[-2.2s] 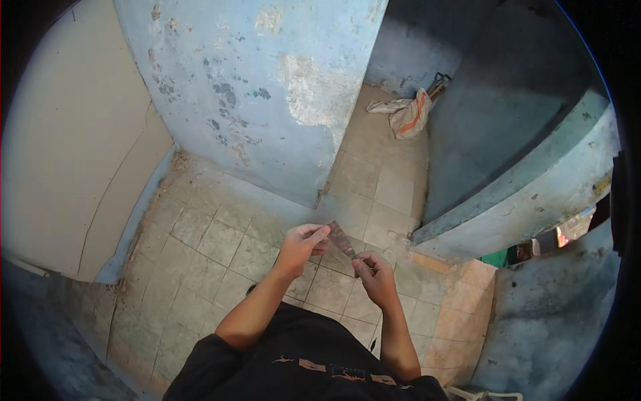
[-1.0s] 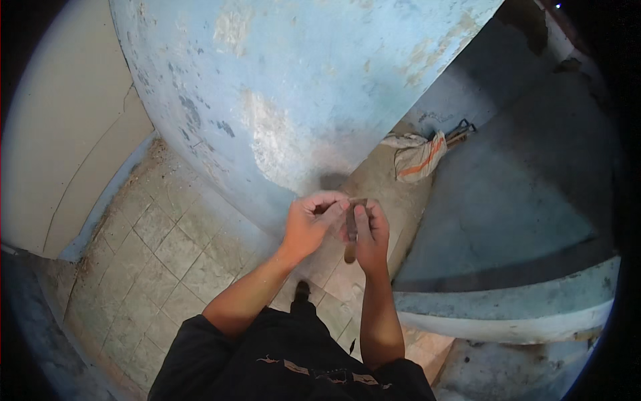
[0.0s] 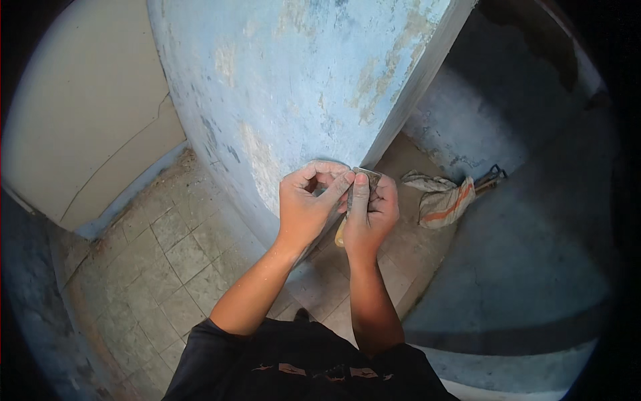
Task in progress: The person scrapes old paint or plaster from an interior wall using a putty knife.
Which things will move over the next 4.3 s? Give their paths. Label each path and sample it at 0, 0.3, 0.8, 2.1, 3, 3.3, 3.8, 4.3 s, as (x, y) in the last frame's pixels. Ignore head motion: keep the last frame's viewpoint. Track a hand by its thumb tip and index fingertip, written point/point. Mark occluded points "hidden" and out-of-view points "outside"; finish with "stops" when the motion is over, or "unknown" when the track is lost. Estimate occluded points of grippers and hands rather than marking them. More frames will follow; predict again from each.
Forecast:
putty knife with wooden handle: (353, 207) (348, 206) (343, 204) (304, 272) (288, 320) (282, 328) (284, 332) (281, 300)
left hand: (348, 177)/(348, 174) (353, 175)/(351, 174) (358, 172)/(343, 176) (314, 212)/(331, 206) (300, 261)/(304, 258) (294, 266)/(309, 270) (299, 271)/(318, 266) (305, 247)/(303, 251)
right hand: (362, 177)/(357, 181) (363, 180)/(363, 186) (369, 181)/(364, 201) (350, 236)/(338, 239) (308, 301)/(313, 261) (303, 307)/(315, 270) (305, 314)/(324, 267) (296, 286)/(316, 264)

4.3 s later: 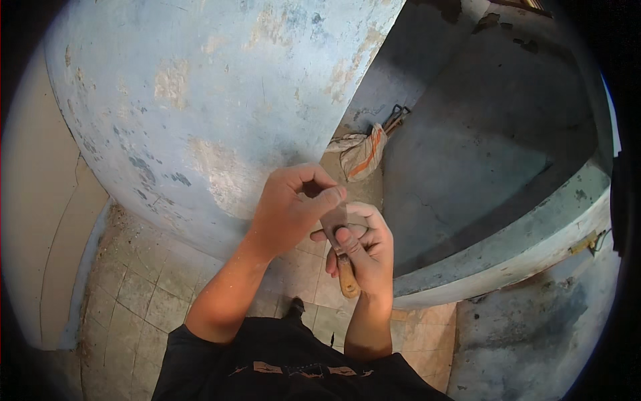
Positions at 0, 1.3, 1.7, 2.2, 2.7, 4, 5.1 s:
putty knife with wooden handle: (339, 246) (304, 240) (310, 231) (312, 223) (314, 225) (309, 222) (295, 245)
left hand: (342, 194)/(339, 200) (305, 234)/(282, 228) (291, 230)/(273, 223) (287, 215)/(279, 206) (282, 215)/(285, 208) (280, 209)/(283, 205) (270, 240)/(271, 239)
right hand: (344, 228)/(343, 210) (311, 239)/(300, 235) (320, 231)/(300, 227) (324, 224)/(301, 224) (326, 237)/(308, 223) (317, 232)/(312, 222) (300, 248)/(292, 243)

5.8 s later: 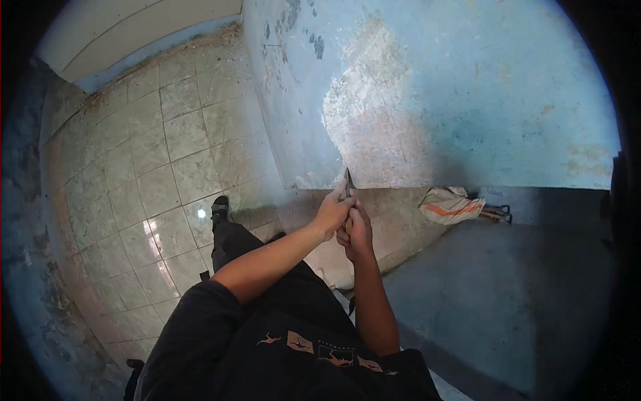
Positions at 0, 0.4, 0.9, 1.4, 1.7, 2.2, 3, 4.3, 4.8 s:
putty knife with wooden handle: (349, 198) (343, 191) (342, 189) (342, 185) (339, 179) (330, 174) (337, 201) (335, 196) (335, 188)
left hand: (354, 198)/(349, 183) (345, 185)/(343, 173) (345, 183)/(343, 173) (342, 176)/(341, 167) (342, 174)/(343, 165) (334, 167)/(335, 155) (340, 201)/(340, 181) (340, 191)/(339, 176) (339, 187)/(338, 174)
right hand: (350, 209)/(342, 198) (345, 195)/(340, 184) (341, 192)/(339, 181) (337, 187)/(337, 177) (336, 184)/(338, 175) (328, 176)/(327, 166) (345, 205)/(336, 196) (335, 197)/(335, 186) (335, 195)/(332, 185)

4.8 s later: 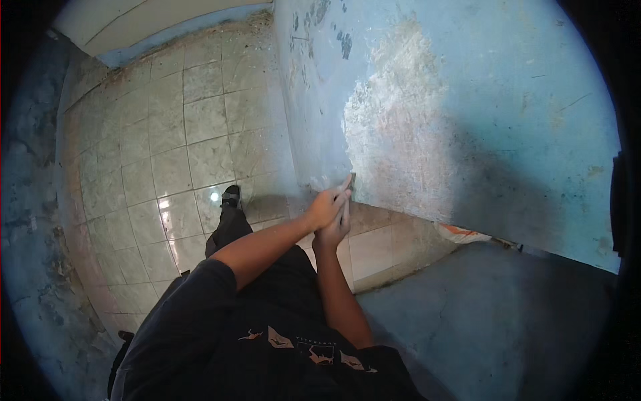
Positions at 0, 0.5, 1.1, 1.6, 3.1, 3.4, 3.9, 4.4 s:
putty knife with wooden handle: (343, 197) (342, 191) (338, 183) (336, 178) (330, 149) (330, 152) (331, 128) (329, 136)
left hand: (346, 197)/(347, 183) (346, 188)/(346, 174) (342, 181)/(344, 174) (339, 169)/(339, 162) (334, 137)/(335, 132) (334, 136)/(337, 131) (337, 122)/(339, 119) (333, 130)/(337, 117)
right hand: (341, 205)/(340, 194) (340, 198)/(340, 188) (337, 190)/(335, 181) (334, 180)/(333, 170) (330, 146)/(331, 140) (330, 146)/(330, 139) (331, 134)/(334, 130) (327, 138)/(330, 135)

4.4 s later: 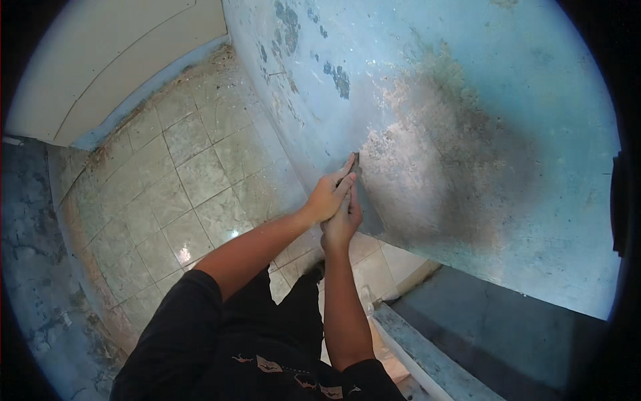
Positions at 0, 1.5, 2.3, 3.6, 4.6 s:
putty knife with wooden handle: (349, 183) (347, 180) (332, 149) (357, 183) (349, 178)
left hand: (353, 178)/(352, 159) (350, 169)/(346, 154) (336, 143)/(336, 138) (360, 176)/(359, 165) (352, 161)/(358, 165)
right hand: (348, 188)/(348, 179) (344, 179)/(347, 167) (333, 157)/(335, 146) (354, 185)/(353, 178) (353, 169)/(351, 161)

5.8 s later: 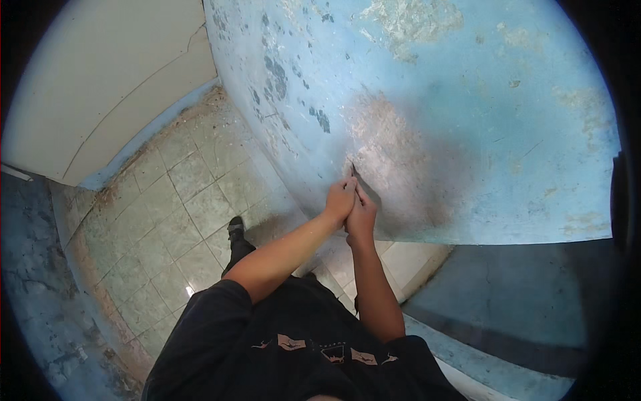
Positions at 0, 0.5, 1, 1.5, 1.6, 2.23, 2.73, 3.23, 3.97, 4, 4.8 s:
putty knife with wooden handle: (353, 190) (353, 191) (350, 179) (352, 182) (346, 180) (341, 185) (340, 182) (340, 183) (347, 188) (345, 182) (343, 190)
left hand: (354, 181)/(360, 185) (356, 182)/(362, 188) (350, 169)/(356, 172) (350, 170)/(351, 178) (347, 172)/(350, 180) (339, 166)/(344, 173) (339, 162)/(343, 171) (338, 162)/(342, 171) (346, 171)/(350, 180) (344, 168)/(349, 177) (340, 169)/(348, 175)
right hand: (355, 191)/(352, 185) (354, 192)/(352, 185) (351, 178)/(348, 172) (347, 177)/(347, 168) (345, 179)/(346, 170) (341, 180)/(339, 171) (341, 175)/(338, 168) (341, 176)/(338, 168) (345, 178)/(339, 172) (343, 175)/(336, 170) (344, 182)/(347, 171)

